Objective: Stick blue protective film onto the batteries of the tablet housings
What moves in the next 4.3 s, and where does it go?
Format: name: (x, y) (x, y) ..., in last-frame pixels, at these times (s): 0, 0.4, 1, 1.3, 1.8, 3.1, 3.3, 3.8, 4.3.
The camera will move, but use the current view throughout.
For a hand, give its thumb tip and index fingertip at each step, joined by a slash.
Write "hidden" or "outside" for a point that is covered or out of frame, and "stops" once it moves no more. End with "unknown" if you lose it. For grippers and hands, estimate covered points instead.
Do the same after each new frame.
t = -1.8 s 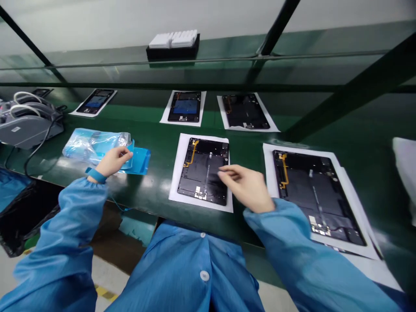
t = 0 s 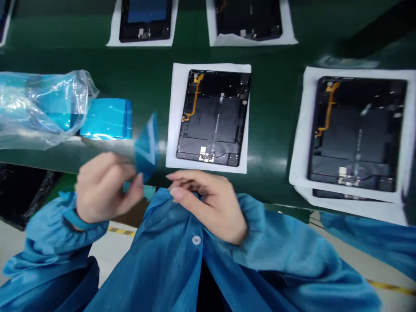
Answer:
blue protective film: (146, 149) (181, 154) (219, 125) (225, 113) (225, 131) (227, 130) (226, 130) (221, 132) (219, 131)
left hand: (139, 175)/(135, 179) (199, 193)/(192, 172) (179, 127)/(166, 127) (180, 145)/(175, 151) (186, 137)/(183, 142) (187, 141)/(182, 147) (187, 141)/(182, 147) (186, 139)/(183, 143) (187, 139)/(184, 141)
right hand: (167, 194)/(164, 182) (203, 167)/(199, 170) (245, 120)/(247, 120) (244, 107)/(248, 110) (237, 124)/(242, 120) (234, 123)/(240, 121) (234, 122)/(240, 122) (233, 124)/(238, 121) (232, 121)/(237, 120)

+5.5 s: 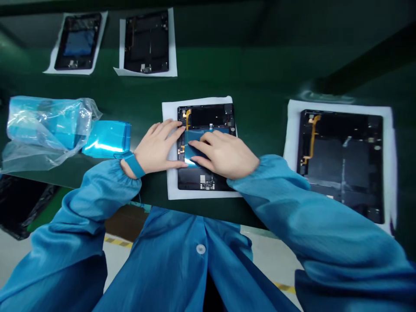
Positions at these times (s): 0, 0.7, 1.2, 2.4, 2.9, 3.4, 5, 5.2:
black tablet housing on white sheet: (206, 147) (206, 147) (206, 147) (199, 115) (238, 28) (150, 63) stops
black tablet housing on white sheet: (146, 42) (146, 42) (146, 42) (146, 42) (107, 33) (90, 30) (202, 143) (202, 143)
blue protective film: (202, 146) (202, 146) (202, 146) (203, 104) (251, 5) (210, 15) stops
left hand: (187, 164)/(184, 127) (186, 177)/(183, 128) (184, 177)/(183, 127) (167, 37)/(162, 37) unknown
right hand: (195, 156)/(192, 141) (198, 160)/(201, 139) (225, 160)/(224, 137) (231, 118)/(228, 130) (264, 26)/(269, 27) (176, 72)/(175, 74) (140, 181)/(144, 152) (148, 180)/(151, 162)

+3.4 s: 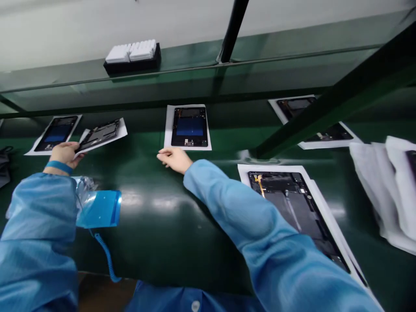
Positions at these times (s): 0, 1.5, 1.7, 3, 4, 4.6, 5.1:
black tablet housing on white sheet: (100, 135) (186, 205) stops
blue protective film: hidden (137, 225) (137, 229) (97, 229) (153, 219) (184, 213) (191, 208)
left hand: (81, 137)/(81, 141) (137, 236)/(130, 241) (140, 243)/(133, 247) (94, 243)/(87, 253) unknown
right hand: (157, 155)/(158, 154) (127, 262)/(132, 228) (135, 257)/(138, 235) outside unknown

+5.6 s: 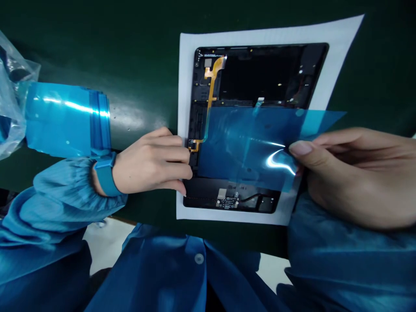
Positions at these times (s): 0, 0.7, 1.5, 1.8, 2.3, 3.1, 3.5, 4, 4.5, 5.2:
blue protective film: (255, 147) (254, 148) (252, 147) (249, 144) (249, 144) (237, 137) stops
left hand: (193, 195)/(185, 176) (195, 194)/(186, 175) (195, 193)/(186, 175) (193, 194)/(185, 175) (191, 193)/(185, 175) (193, 193)/(187, 173) (215, 137)/(231, 134) (205, 140)/(221, 96) (188, 198)/(191, 159) (188, 200)/(192, 159)
right hand: (283, 142)/(296, 144) (282, 143)/(294, 145) (278, 143)/(291, 144) (279, 141)/(288, 144) (276, 143)/(284, 145) (284, 139)/(298, 132) (361, 91)/(323, 117) (270, 134)/(259, 124) (202, 158)/(206, 109) (211, 206)/(208, 155)

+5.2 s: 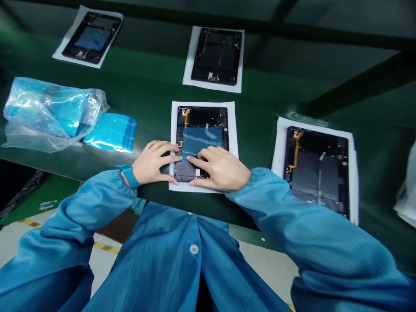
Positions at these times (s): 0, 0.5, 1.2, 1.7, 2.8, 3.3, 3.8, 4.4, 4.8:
black tablet housing on white sheet: (202, 144) (202, 144) (199, 147) (201, 133) (242, 62) stops
black tablet housing on white sheet: (217, 56) (217, 56) (217, 56) (217, 56) (176, 47) (189, 143) (203, 145) stops
blue protective film: (202, 142) (202, 142) (200, 145) (201, 134) (244, 64) stops
blue protective film: hidden hidden hidden hidden hidden (113, 129) (116, 134) (139, 147) (143, 148)
left hand: (177, 184)/(181, 158) (177, 181)/(180, 157) (202, 105)/(201, 100) (210, 75)/(205, 82) (149, 54)/(148, 55) (137, 139)/(125, 134) (128, 137)/(120, 137) (143, 154)/(137, 160) (145, 153)/(135, 161)
right hand: (190, 181)/(190, 157) (216, 155)/(216, 135) (230, 149)/(229, 139) (228, 140)/(226, 141) (229, 67)/(222, 78) (212, 144)/(210, 150) (231, 153)/(236, 141) (132, 169)/(140, 144) (160, 160)/(161, 160)

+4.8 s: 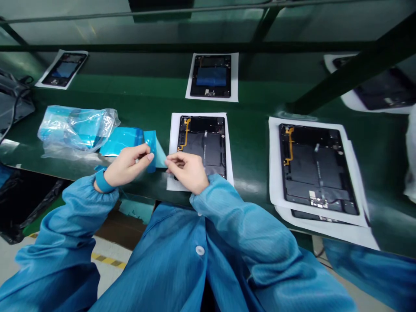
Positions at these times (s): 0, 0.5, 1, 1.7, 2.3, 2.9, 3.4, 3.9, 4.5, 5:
blue protective film: (151, 150) (106, 106) (114, 139) (189, 159) (195, 148) (209, 145) stops
pale blue backing sheet: (161, 156) (110, 216) (134, 204) hidden hidden hidden hidden hidden hidden hidden
left hand: (153, 155)/(145, 162) (86, 122)/(77, 129) (98, 152)/(91, 158) (178, 164)/(182, 146) (184, 140)/(184, 123) (186, 175)/(178, 172) (187, 170)/(180, 173) (186, 171)/(180, 169) stops
right hand: (166, 161)/(166, 161) (133, 214)/(138, 212) (130, 218)/(131, 216) (192, 171)/(186, 179) (205, 149)/(211, 153) (221, 146)/(227, 151) (220, 149)/(229, 153) (219, 148)/(229, 153) (220, 150)/(227, 152) (219, 149)/(225, 152)

